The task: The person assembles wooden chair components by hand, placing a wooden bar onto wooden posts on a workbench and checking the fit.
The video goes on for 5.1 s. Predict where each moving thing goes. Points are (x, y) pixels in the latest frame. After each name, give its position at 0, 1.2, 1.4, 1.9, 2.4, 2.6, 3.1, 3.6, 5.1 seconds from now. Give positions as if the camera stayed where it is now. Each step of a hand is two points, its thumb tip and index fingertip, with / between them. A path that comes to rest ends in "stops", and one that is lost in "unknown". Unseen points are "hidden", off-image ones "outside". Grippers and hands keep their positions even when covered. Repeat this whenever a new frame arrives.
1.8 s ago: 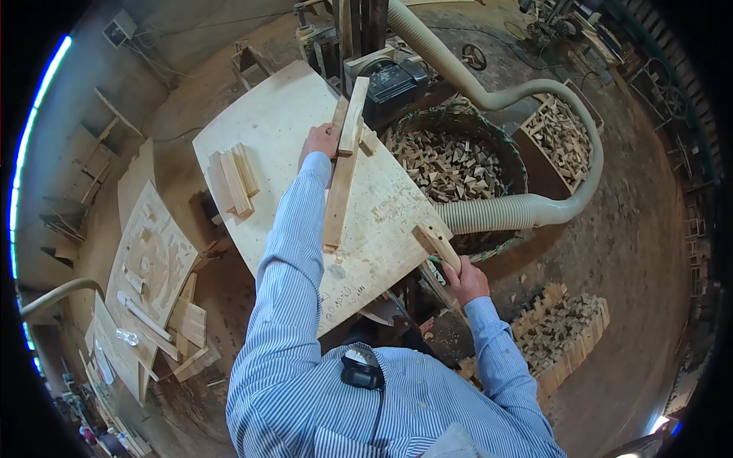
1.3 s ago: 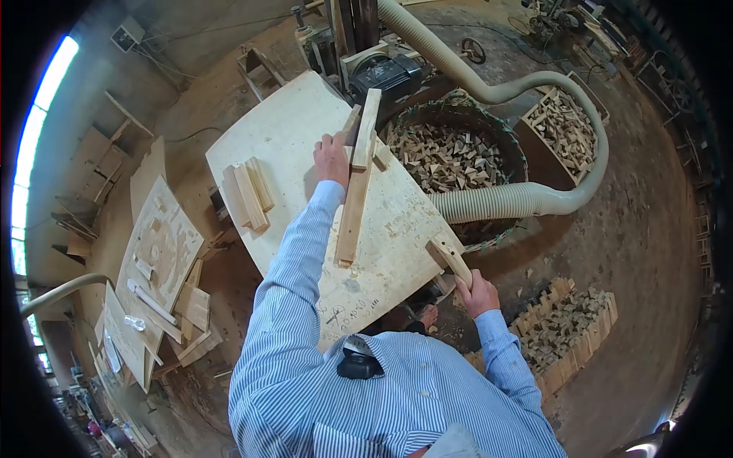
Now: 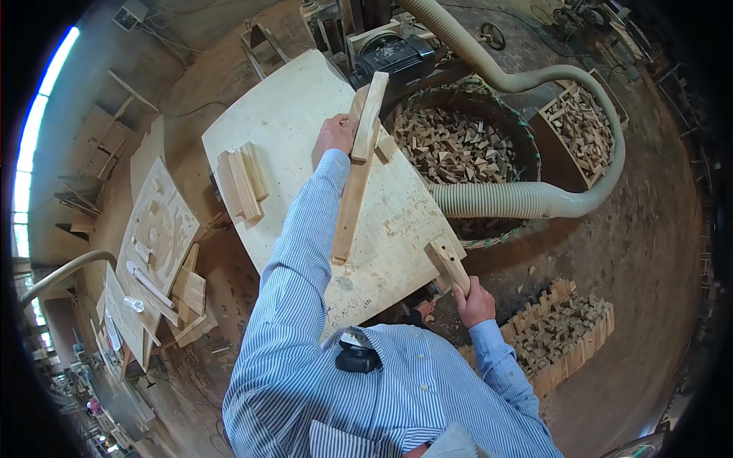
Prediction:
plywood sliding saw table with fence and handle: (330, 199) (310, 176) (315, 187) (326, 206) (329, 207) (327, 203) (318, 182) (310, 165) (332, 212)
short brownish wooden bar: (356, 111) (338, 95) (344, 102) (356, 125) (361, 116) (359, 112) (345, 91) (332, 80) (366, 122)
left hand: (354, 121)/(347, 117) (338, 97)/(332, 96) (345, 110)/(337, 103) (347, 138)/(339, 132) (354, 128)/(351, 127) (352, 124)/(348, 122) (342, 99)/(337, 102) (331, 83)/(328, 87) (363, 132)/(356, 133)
right hand: (456, 286)/(467, 282) (438, 252)/(452, 256) (445, 268)/(459, 269) (459, 293)/(470, 290) (458, 297)/(470, 292) (456, 294)/(468, 289) (442, 266)/(455, 263) (428, 238)/(443, 239) (463, 303)/(475, 300)

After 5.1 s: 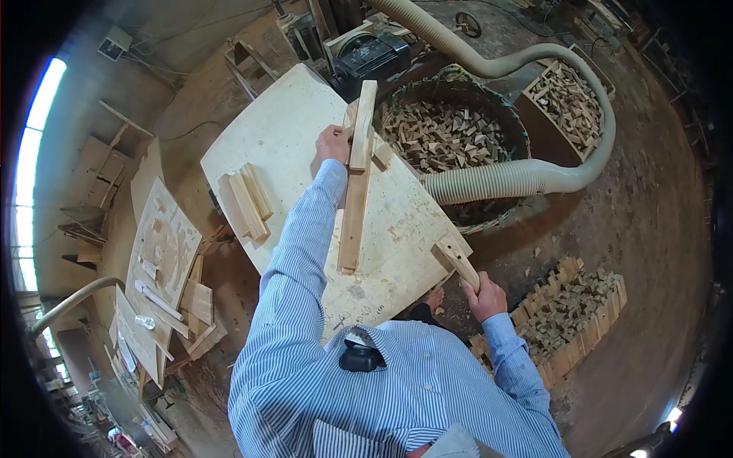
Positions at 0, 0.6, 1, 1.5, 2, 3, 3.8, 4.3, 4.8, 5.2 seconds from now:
plywood sliding saw table with fence and handle: (328, 211) (324, 201) (311, 176) (298, 160) (305, 178) (326, 210) (326, 210) (326, 210) (326, 210) (310, 179)
short brownish wooden bar: (349, 119) (343, 105) (327, 88) (315, 81) (323, 92) (393, 189) (393, 138) (391, 141) (377, 133) (353, 109)
left hand: (348, 128)/(341, 131) (342, 115)/(336, 119) (328, 98)/(323, 101) (316, 85)/(312, 90) (326, 97)/(322, 100) (387, 180)/(389, 178) (395, 178)/(381, 153) (396, 179)/(383, 153) (387, 166)/(372, 143) (364, 137)/(350, 117)
right hand: (465, 283)/(477, 279) (457, 274)/(469, 268) (438, 245)/(451, 243) (420, 220)/(435, 220) (437, 243)/(451, 243) (408, 206)/(402, 183) (391, 137)/(395, 129) (388, 142)/(395, 132) (460, 256)/(472, 230) (454, 265)/(465, 256)

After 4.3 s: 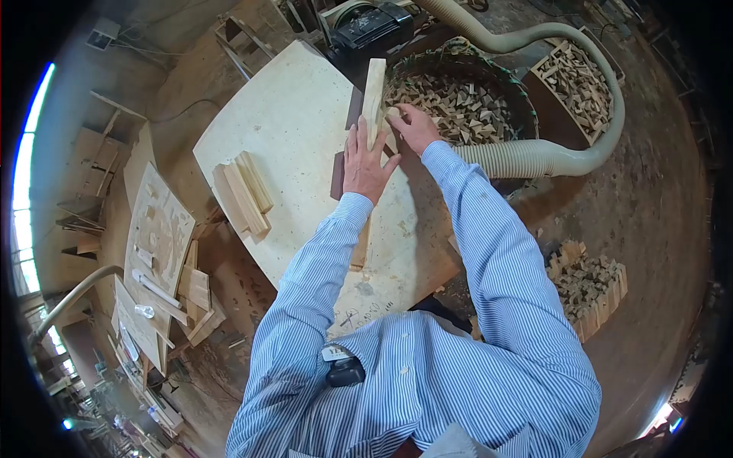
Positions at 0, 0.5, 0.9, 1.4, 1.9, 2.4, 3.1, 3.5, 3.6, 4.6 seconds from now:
plywood sliding saw table with fence and handle: (324, 192) (324, 192) (305, 157) (280, 121) (270, 109) (275, 127) (304, 171) (318, 200) (319, 199) (315, 205)
short brownish wooden bar: (393, 116) (377, 107) (351, 82) (322, 56) (310, 52) hidden hidden hidden hidden hidden
pale wooden bar: (245, 198) (245, 198) (245, 198) (245, 198) (245, 198) (245, 198) (245, 198) (245, 198) (227, 225) (228, 209)
left hand: (398, 156)/(383, 128) (389, 143)/(372, 117) (362, 111)/(348, 90) (332, 79)/(319, 64) (320, 66)/(308, 54) (332, 80)/(320, 64) (379, 152)/(355, 120) (270, 236)/(241, 240) (269, 232)/(242, 237) (251, 222)/(252, 222)
right hand: (389, 116)/(397, 106) (465, 241)/(479, 213) (458, 250)/(470, 240) (424, 199)/(438, 194) (406, 176)/(422, 175) (422, 196)/(438, 198) (473, 253)/(483, 244) (470, 259)/(479, 249) (469, 257)/(477, 246) (477, 287)/(486, 281)

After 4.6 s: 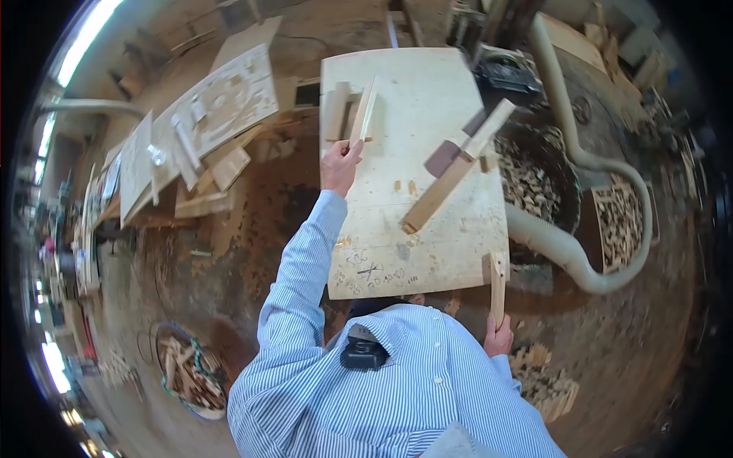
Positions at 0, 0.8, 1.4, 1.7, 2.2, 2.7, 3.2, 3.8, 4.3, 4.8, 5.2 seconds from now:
plywood sliding saw table with fence and handle: (415, 169) (417, 171) (426, 174) (428, 172) (430, 155) (418, 121) (415, 113) (419, 142) (426, 166) (429, 165) (425, 154)
pale wooden bar: (363, 114) (475, 127) (481, 129) (477, 126) (473, 109) (464, 82) (461, 75) (472, 98) (474, 118) (481, 117) (480, 104)
left hand: (363, 141)/(357, 144) (459, 153)/(451, 141) (466, 141)/(460, 134) (475, 126)/(468, 120) (470, 110)/(465, 106) (465, 83)/(459, 80) (463, 73)/(457, 71) (469, 102)/(468, 94) (457, 130)/(451, 122) (468, 128)/(464, 121) (472, 112)/(466, 104)
right hand: (491, 315)/(497, 316) (496, 319)/(505, 316) (497, 320)/(506, 316) (494, 320)/(505, 316) (495, 297)/(505, 296) (497, 256)/(506, 254) (497, 238)/(505, 239) (500, 266)/(507, 276) (500, 292)/(505, 301) (499, 294)/(504, 302) (497, 281)/(504, 286)

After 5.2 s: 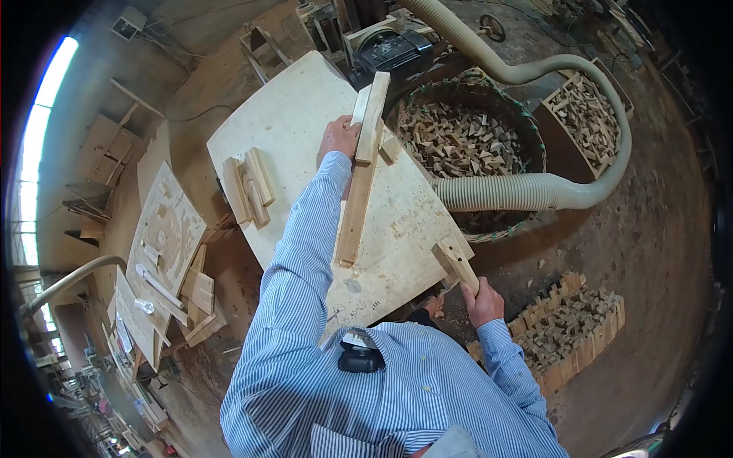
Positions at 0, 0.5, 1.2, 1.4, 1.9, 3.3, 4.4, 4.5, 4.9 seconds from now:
plywood sliding saw table with fence and handle: (333, 200) (286, 148) (287, 153) (293, 169) (330, 223) (291, 148) (308, 176) (317, 190) (350, 229)
pale wooden bar: (360, 111) (340, 86) (336, 87) (341, 93) (358, 124) (341, 86) (346, 99) (350, 102) (362, 119)
left hand: (357, 124)/(348, 117) (337, 96)/(329, 92) (335, 92)/(330, 88) (340, 101)/(335, 96) (348, 129)/(342, 120) (340, 91)/(335, 95) (344, 102)/(339, 100) (346, 107)/(342, 102) (354, 132)/(347, 124)
right hand: (464, 285)/(477, 282) (442, 246)/(457, 249) (438, 234)/(455, 241) (446, 246)/(461, 249) (465, 284)/(478, 286) (445, 249)/(459, 251) (451, 257)/(466, 264) (455, 266)/(469, 271) (467, 292)/(479, 291)

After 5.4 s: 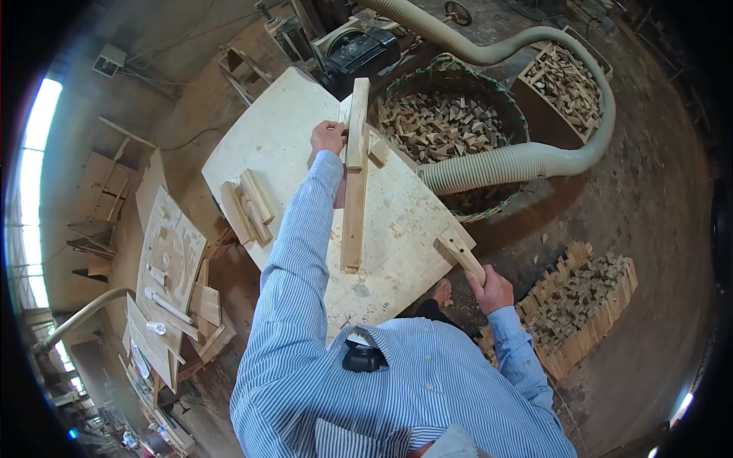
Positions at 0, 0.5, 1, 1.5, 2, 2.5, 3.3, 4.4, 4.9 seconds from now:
plywood sliding saw table with fence and handle: (328, 212) (321, 194) (284, 153) (268, 139) (274, 161) (332, 215) (332, 215) (332, 215) (329, 198)
pale wooden bar: (345, 113) (339, 104) (320, 85) (309, 82) (320, 89) (339, 127) (400, 134) (386, 144) (368, 127)
left hand: (343, 124)/(342, 126) (337, 113)/(335, 117) (316, 92)/(315, 96) (308, 81)/(305, 85) (321, 93)/(318, 94) (336, 135)/(331, 128) (382, 186)/(368, 172) (396, 176)/(380, 153) (379, 154)/(362, 133)
right hand: (469, 275)/(483, 272) (463, 267)/(477, 267) (437, 231)/(452, 232) (421, 208)/(437, 212) (438, 227)/(454, 232) (465, 256)/(481, 237) (403, 132)/(408, 121) (407, 154)/(418, 134) (467, 277)/(479, 258)

